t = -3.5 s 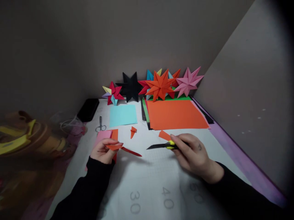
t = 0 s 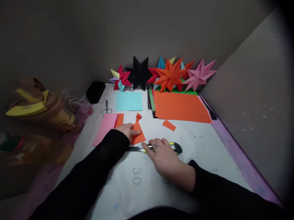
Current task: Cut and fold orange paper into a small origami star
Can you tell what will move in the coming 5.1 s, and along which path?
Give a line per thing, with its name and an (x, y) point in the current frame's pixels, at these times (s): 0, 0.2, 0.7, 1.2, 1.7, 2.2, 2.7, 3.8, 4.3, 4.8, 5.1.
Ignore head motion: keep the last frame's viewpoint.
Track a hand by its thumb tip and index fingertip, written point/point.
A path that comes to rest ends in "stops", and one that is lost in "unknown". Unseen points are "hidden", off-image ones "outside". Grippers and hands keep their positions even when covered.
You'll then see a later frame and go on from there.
black and yellow utility knife: (155, 149) (153, 150) (180, 128) stops
small orange paper sheet: (138, 134) (137, 134) (136, 133) (136, 134) (119, 113) (147, 132) (145, 133) (142, 134) (138, 128) (144, 124) (143, 125)
left hand: (139, 133)/(140, 133) (134, 131)/(138, 128) (132, 131)/(128, 124) (130, 131)/(131, 131) (115, 113)/(110, 113) (139, 129)/(140, 127) (145, 137)/(142, 125) (140, 134)/(139, 131) (141, 130)/(134, 124) (141, 130)/(135, 127) (143, 132)/(139, 137)
right hand: (153, 153)/(143, 143) (157, 152)/(143, 144) (158, 134)/(152, 129) (144, 139)/(140, 138) (147, 129)/(147, 121) (149, 129)/(150, 132) (149, 130)/(151, 133) (147, 132)/(146, 131) (142, 133)/(143, 133) (147, 127)/(149, 131) (146, 127)/(148, 132)

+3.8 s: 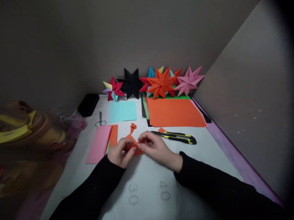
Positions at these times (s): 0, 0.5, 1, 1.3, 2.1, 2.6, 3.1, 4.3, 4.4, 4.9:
small orange paper sheet: (136, 148) (132, 141) (138, 136) (137, 137) (131, 134) (141, 129) (134, 140) (135, 145) (135, 145) (135, 143)
small orange paper square: (131, 139) (131, 139) (131, 139) (131, 139) (131, 139) (130, 144) (135, 146) hidden hidden hidden
left hand: (134, 147)/(133, 144) (135, 144)/(127, 137) (135, 143)/(129, 139) (136, 145)/(133, 151) (131, 141)/(127, 150) (125, 144)/(119, 140) (129, 142)/(124, 138) (135, 153)/(133, 144) (134, 150)/(132, 146) (132, 146)/(130, 148)
right hand: (140, 145)/(140, 144) (136, 146)/(137, 146) (140, 139)/(143, 143) (140, 140)/(143, 145) (145, 133)/(146, 137) (147, 130)/(151, 136) (142, 138)/(146, 142) (140, 143)/(137, 141) (139, 145)/(136, 139) (140, 146)/(135, 133)

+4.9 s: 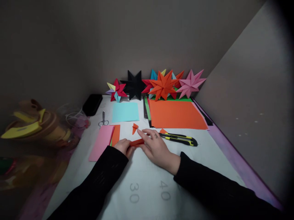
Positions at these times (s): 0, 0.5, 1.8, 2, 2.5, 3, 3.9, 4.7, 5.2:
black and yellow utility knife: (176, 139) (176, 139) (176, 139) (176, 139) (176, 139) (176, 139) (176, 139) (174, 137) (160, 137)
small orange paper sheet: (137, 142) (137, 143) (138, 143) (138, 143) (138, 143) (138, 143) (138, 138) (130, 135) (131, 137)
left hand: (134, 146)/(131, 147) (134, 146)/(132, 148) (134, 146)/(132, 148) (134, 147)/(132, 148) (134, 147)/(132, 146) (134, 146)/(133, 148) (137, 144)/(134, 148) (129, 141)/(121, 140) (131, 143)/(130, 144)
right hand: (142, 145)/(137, 133) (145, 140)/(140, 136) (141, 153)/(132, 143) (142, 148)/(139, 133) (145, 144)/(142, 144) (144, 144)/(142, 144) (142, 140)/(146, 144) (168, 137)/(167, 133) (161, 140)/(159, 137)

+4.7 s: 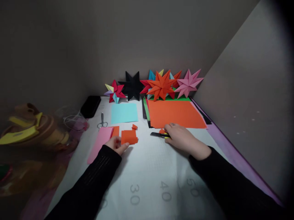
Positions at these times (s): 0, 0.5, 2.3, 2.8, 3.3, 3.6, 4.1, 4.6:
black and yellow utility knife: (173, 137) (159, 138) (160, 147) (158, 149) (156, 153) (150, 156) (158, 167) (164, 163)
left hand: (128, 142)/(121, 142) (130, 144)/(129, 145) unknown
right hand: (167, 138)/(166, 133) (161, 140)/(158, 137) (158, 146)/(156, 147) (159, 148)/(154, 147) (156, 151)/(152, 150) (152, 154)/(146, 153) (162, 168)/(155, 165) (142, 152)/(135, 146)

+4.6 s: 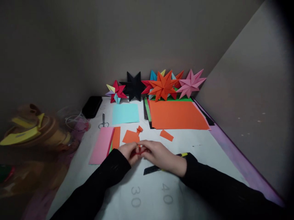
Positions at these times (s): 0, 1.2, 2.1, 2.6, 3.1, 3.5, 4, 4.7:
black and yellow utility knife: (165, 164) (180, 141) (195, 137) stops
small orange paper sheet: (131, 137) (134, 137) (139, 142) (136, 143) (138, 142) (138, 140) (135, 141) (133, 140)
narrow orange paper strip: (140, 150) hidden (170, 133) stops
left hand: (139, 155)/(137, 154) (129, 137)/(128, 138) (134, 146)/(135, 140) (128, 144)/(130, 141) (132, 147)/(135, 143) (133, 141)/(132, 146) (131, 142)/(133, 142) (135, 145)/(134, 141)
right hand: (143, 153)/(136, 146) (174, 141)/(172, 137) (145, 143)/(143, 138) (138, 146)/(136, 139) (142, 143)/(137, 140) (143, 139)/(142, 132) (141, 143)/(140, 140) (140, 147)/(138, 143)

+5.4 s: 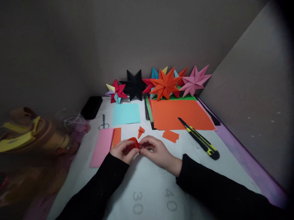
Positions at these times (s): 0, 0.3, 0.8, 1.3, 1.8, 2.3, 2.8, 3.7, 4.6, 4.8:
small orange paper sheet: (133, 144) (133, 144) (133, 144) (137, 145) (134, 139) (138, 143) (140, 149) (142, 145) (140, 146) (137, 145)
left hand: (137, 149)/(135, 144) (139, 150)/(135, 144) (140, 150)/(136, 145) (135, 147)/(135, 147) (132, 142)/(125, 141) (135, 145)/(129, 142) (138, 154)/(135, 149) (145, 165)/(134, 150) (139, 151)/(136, 153) (131, 148)/(128, 155)
right hand: (142, 150)/(139, 145) (142, 150)/(139, 146) (142, 151)/(139, 147) (140, 153)/(139, 144) (159, 125)/(163, 115) (143, 146)/(144, 139) (142, 147)/(143, 140) (144, 143)/(143, 137) stops

